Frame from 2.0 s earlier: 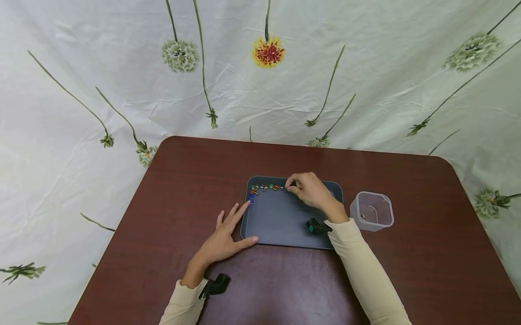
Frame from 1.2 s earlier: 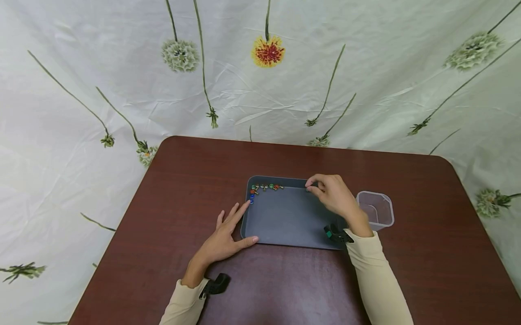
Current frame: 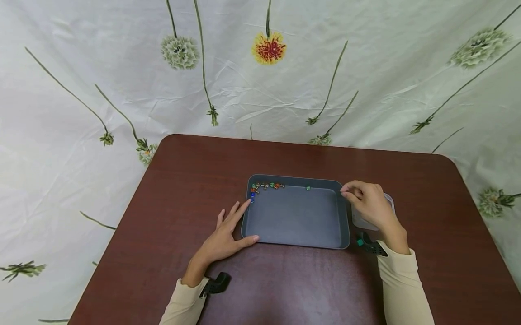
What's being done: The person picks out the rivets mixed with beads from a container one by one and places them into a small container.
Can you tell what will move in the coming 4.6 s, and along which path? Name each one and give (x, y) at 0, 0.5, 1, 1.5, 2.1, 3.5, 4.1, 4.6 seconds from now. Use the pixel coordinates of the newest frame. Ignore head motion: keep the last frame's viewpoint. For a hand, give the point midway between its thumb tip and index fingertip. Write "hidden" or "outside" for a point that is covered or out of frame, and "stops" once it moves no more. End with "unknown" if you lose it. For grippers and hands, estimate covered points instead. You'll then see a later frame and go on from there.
small metal rivet: (341, 192) (355, 196) (362, 198) (364, 199) hidden hidden hidden hidden
right hand: (331, 193) (343, 196) (351, 199) (353, 200) (351, 199) (319, 192) (301, 189) (282, 185)

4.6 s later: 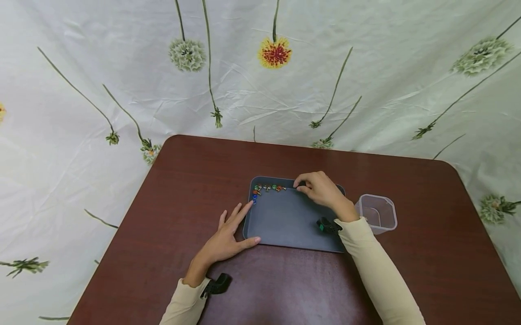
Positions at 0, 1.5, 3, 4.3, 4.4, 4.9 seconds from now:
small metal rivet: (285, 189) (285, 189) (310, 186) (358, 195) (360, 196) (369, 202)
right hand: (285, 187) (275, 190) (300, 188) (348, 197) (350, 198) (359, 205)

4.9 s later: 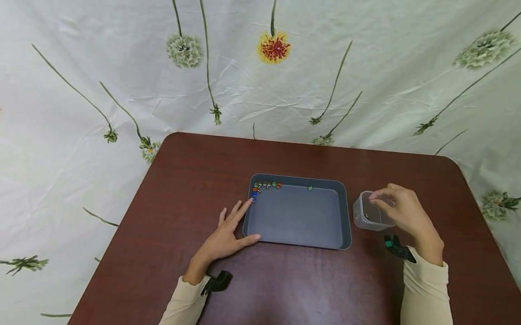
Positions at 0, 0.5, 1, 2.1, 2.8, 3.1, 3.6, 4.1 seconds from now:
right hand: (360, 202) (361, 203) (363, 204) (351, 197) (331, 193) (321, 191) (299, 191) (282, 187)

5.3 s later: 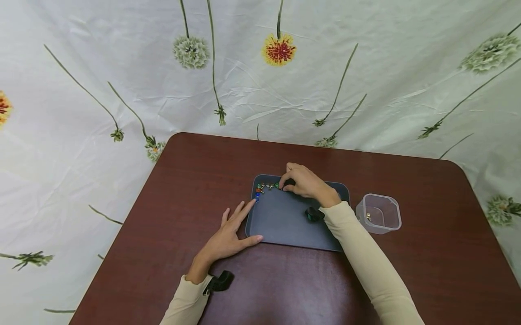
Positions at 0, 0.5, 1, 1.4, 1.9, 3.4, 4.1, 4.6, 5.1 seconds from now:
small metal rivet: hidden (281, 190) (281, 190) (282, 190) (285, 189) (313, 187) (336, 191) (358, 199) (370, 204)
right hand: (270, 189) (270, 190) (270, 190) (271, 190) (274, 189) (301, 187) (326, 191) (348, 199) (361, 204)

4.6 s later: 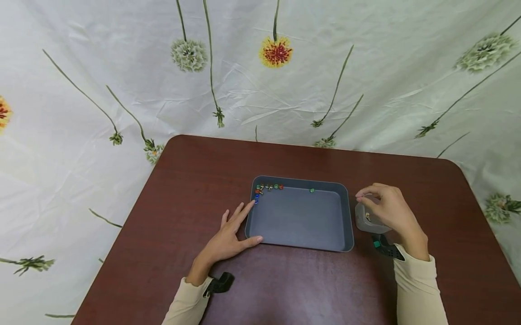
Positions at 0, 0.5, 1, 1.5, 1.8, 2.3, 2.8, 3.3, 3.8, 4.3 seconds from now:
small metal rivet: (357, 199) (369, 203) (375, 204) hidden hidden hidden hidden hidden hidden hidden
right hand: (347, 199) (359, 204) (365, 205) (364, 205) (359, 205) (350, 202) (341, 200) (324, 200) (308, 196) (289, 196)

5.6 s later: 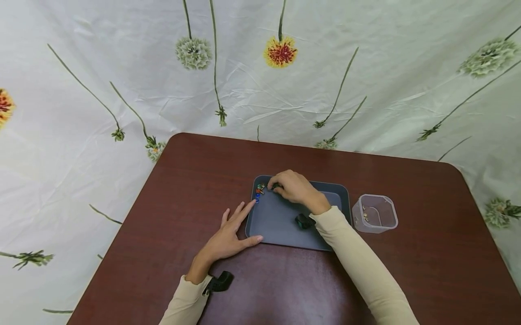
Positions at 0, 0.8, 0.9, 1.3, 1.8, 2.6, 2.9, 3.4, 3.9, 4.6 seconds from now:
small metal rivet: (271, 190) (270, 190) (270, 190) (270, 190) (270, 190) (278, 186) (287, 183) (306, 184) (332, 185) (366, 199)
right hand: (261, 190) (258, 189) (259, 189) (259, 189) (259, 190) (267, 185) (277, 182) (295, 184) (322, 186) (356, 200)

